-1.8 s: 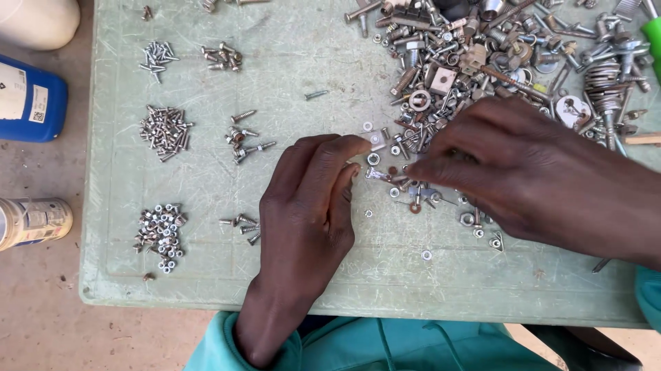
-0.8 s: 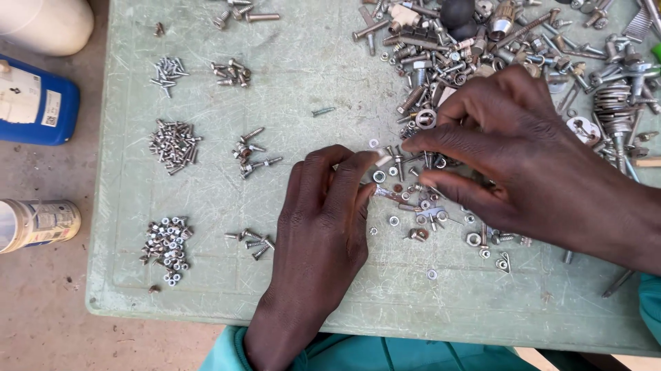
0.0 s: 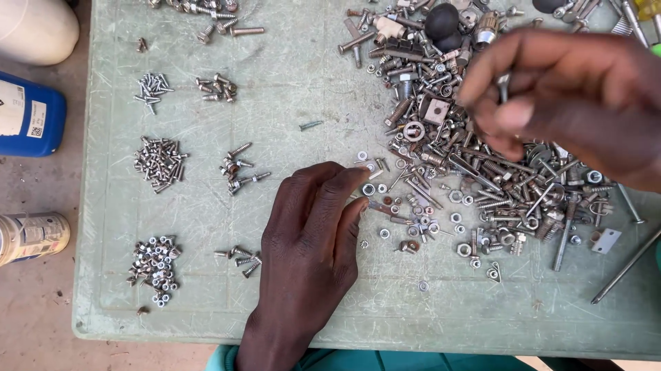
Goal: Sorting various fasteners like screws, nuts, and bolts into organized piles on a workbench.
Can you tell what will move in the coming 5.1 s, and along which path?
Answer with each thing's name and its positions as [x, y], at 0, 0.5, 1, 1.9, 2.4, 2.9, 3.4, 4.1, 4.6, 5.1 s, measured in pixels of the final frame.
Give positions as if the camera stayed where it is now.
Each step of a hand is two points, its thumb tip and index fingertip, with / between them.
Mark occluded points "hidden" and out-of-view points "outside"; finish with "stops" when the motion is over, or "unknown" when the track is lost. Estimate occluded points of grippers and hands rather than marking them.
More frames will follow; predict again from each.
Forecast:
silver pan-head screw: [504, 87] hidden hidden hidden [292, 59] [291, 85] [299, 88] [309, 92] [305, 99] [304, 87]
left hand: [360, 199]/[365, 170] [363, 197]/[370, 171] [362, 198]/[363, 151] [444, 270]/[395, 163] [445, 271]/[396, 165] [454, 266]/[406, 168] stops
right hand: [494, 123]/[467, 102] [439, 193]/[428, 192] [416, 205]/[412, 185] [389, 90]/[388, 101] [304, 68]/[268, 78] [300, 88]/[270, 47] [304, 90]/[278, 75] [325, 88]/[302, 69] [316, 103]/[310, 94] [319, 95]/[285, 62]

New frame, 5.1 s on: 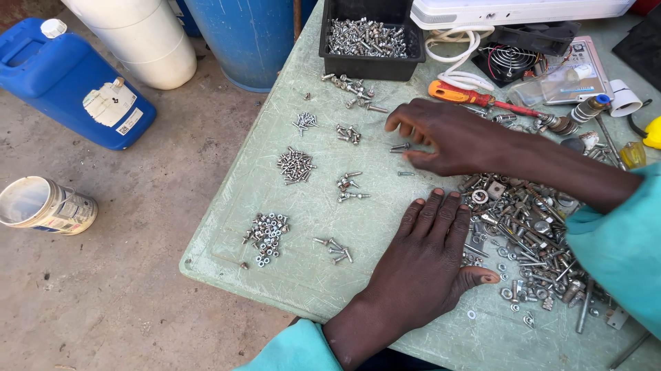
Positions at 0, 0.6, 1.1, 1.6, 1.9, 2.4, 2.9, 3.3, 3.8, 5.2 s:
silver socket-head screw: hidden [391, 128] [391, 128] [385, 128] [382, 128] [398, 143] stops
left hand: [496, 278]/[465, 207] [494, 278]/[468, 209] [400, 188]/[404, 155] [346, 122]/[369, 131] [378, 121]/[386, 127] [396, 123]/[409, 129] [481, 214]/[492, 202] [518, 250]/[554, 240] [498, 222]/[516, 222] [501, 216]/[525, 223]
right hand: [409, 155]/[393, 130] [530, 230]/[513, 218] [532, 231]/[522, 224] [549, 221]/[535, 212] [555, 224]/[541, 214] [553, 220]/[539, 213] [564, 202]/[562, 193] [582, 210]/[573, 199] [556, 270]/[530, 261] [549, 261]/[531, 257]

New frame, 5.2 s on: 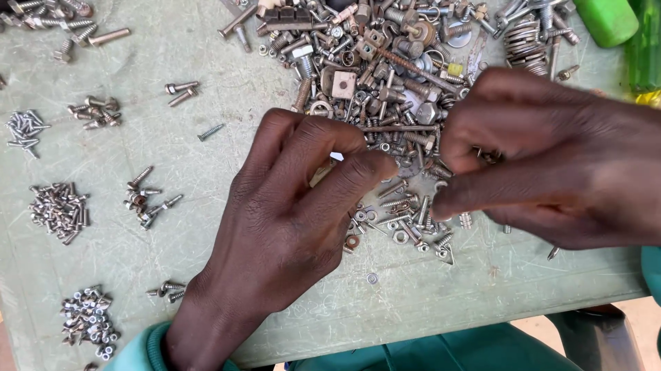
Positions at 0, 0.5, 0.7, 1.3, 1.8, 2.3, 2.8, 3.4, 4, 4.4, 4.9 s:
left hand: [353, 163]/[388, 162] [331, 149]/[373, 148] [344, 149]/[368, 147] [350, 151]/[368, 142] [348, 153]/[363, 144] [341, 154]/[354, 141] [347, 158]/[355, 145] [321, 141]/[317, 128] [339, 152]/[335, 139] [364, 193]/[373, 162] [363, 172]/[377, 168]
right hand: [450, 194]/[421, 202] [451, 189]/[422, 198] [444, 227]/[418, 222] [425, 178]/[408, 170] [424, 180]/[406, 176] [391, 265]/[384, 247] [500, 120]/[464, 119] [409, 195]/[386, 193] [438, 160]/[410, 162] [459, 152]/[419, 98] [485, 137]/[455, 111]

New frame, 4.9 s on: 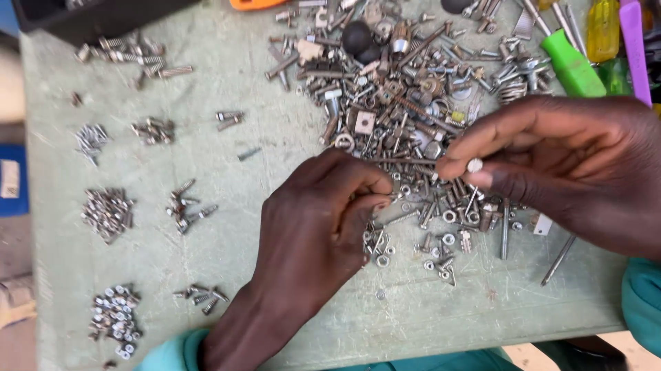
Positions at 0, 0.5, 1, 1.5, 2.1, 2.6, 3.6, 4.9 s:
handful of silver screws: [474, 166] [469, 170] [540, 118] [579, 146] hidden hidden hidden hidden
left hand: [372, 200]/[384, 197] [413, 197]/[422, 195] [394, 171]/[405, 168] [339, 200]/[375, 173] [331, 169]/[360, 147] [398, 184]/[363, 174] [363, 208]/[370, 206] [375, 198]/[369, 198]
right hand: [471, 178]/[447, 157] [460, 192]/[438, 168] [533, 85]/[494, 127] [476, 163]/[455, 166] [466, 159]/[428, 160] [472, 162]/[429, 153] [498, 181]/[457, 188] [469, 180]/[456, 175]

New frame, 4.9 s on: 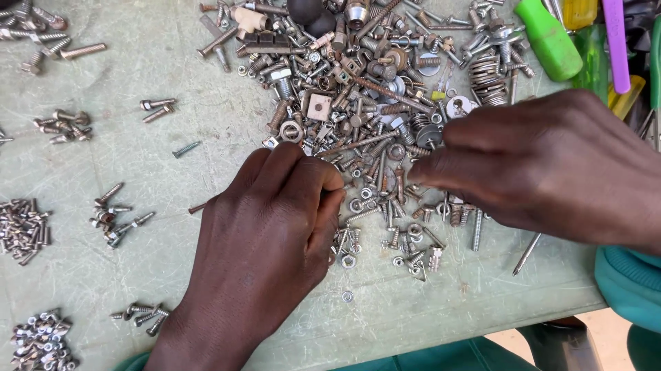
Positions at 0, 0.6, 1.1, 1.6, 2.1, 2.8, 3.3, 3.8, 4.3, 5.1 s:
handful of silver screws: hidden hidden [543, 135] [535, 119] [521, 93] hidden hidden hidden hidden hidden
long thin dark bolt: [358, 143] [358, 143] [358, 143] [358, 143] [357, 143] [354, 143] [383, 162] [378, 164] [371, 166] hidden
left hand: [335, 196]/[327, 198] [418, 238]/[479, 197] [415, 194]/[426, 190] [412, 200]/[419, 184] [438, 126]/[433, 117] [321, 243]/[353, 193] [224, 211]/[234, 179] [208, 213]/[210, 181] [343, 236]/[305, 190] [199, 222]/[211, 199]
right hand: [439, 171]/[425, 166] [527, 30]/[494, 88] [485, 169]/[454, 160] [483, 122]/[474, 124] [457, 121]/[433, 117] [391, 150]/[372, 124] [446, 141]/[406, 135] [330, 183]/[330, 170] [414, 58]/[417, 122] [285, 138]/[259, 106]

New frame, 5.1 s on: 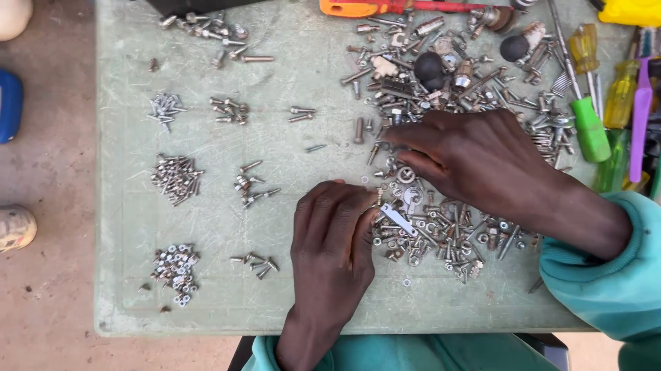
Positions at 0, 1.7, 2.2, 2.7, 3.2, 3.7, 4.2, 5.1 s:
handful of silver screws: hidden hidden hidden [514, 101] [289, 84] [291, 108] [288, 121] [285, 118]
left hand: [370, 208]/[375, 195] [404, 225]/[391, 220] [409, 249]/[402, 241] [343, 217]/[320, 187] [410, 219]/[364, 150] [408, 215]/[368, 147] stops
right hand: [404, 161]/[387, 133] [432, 229]/[427, 212] unknown

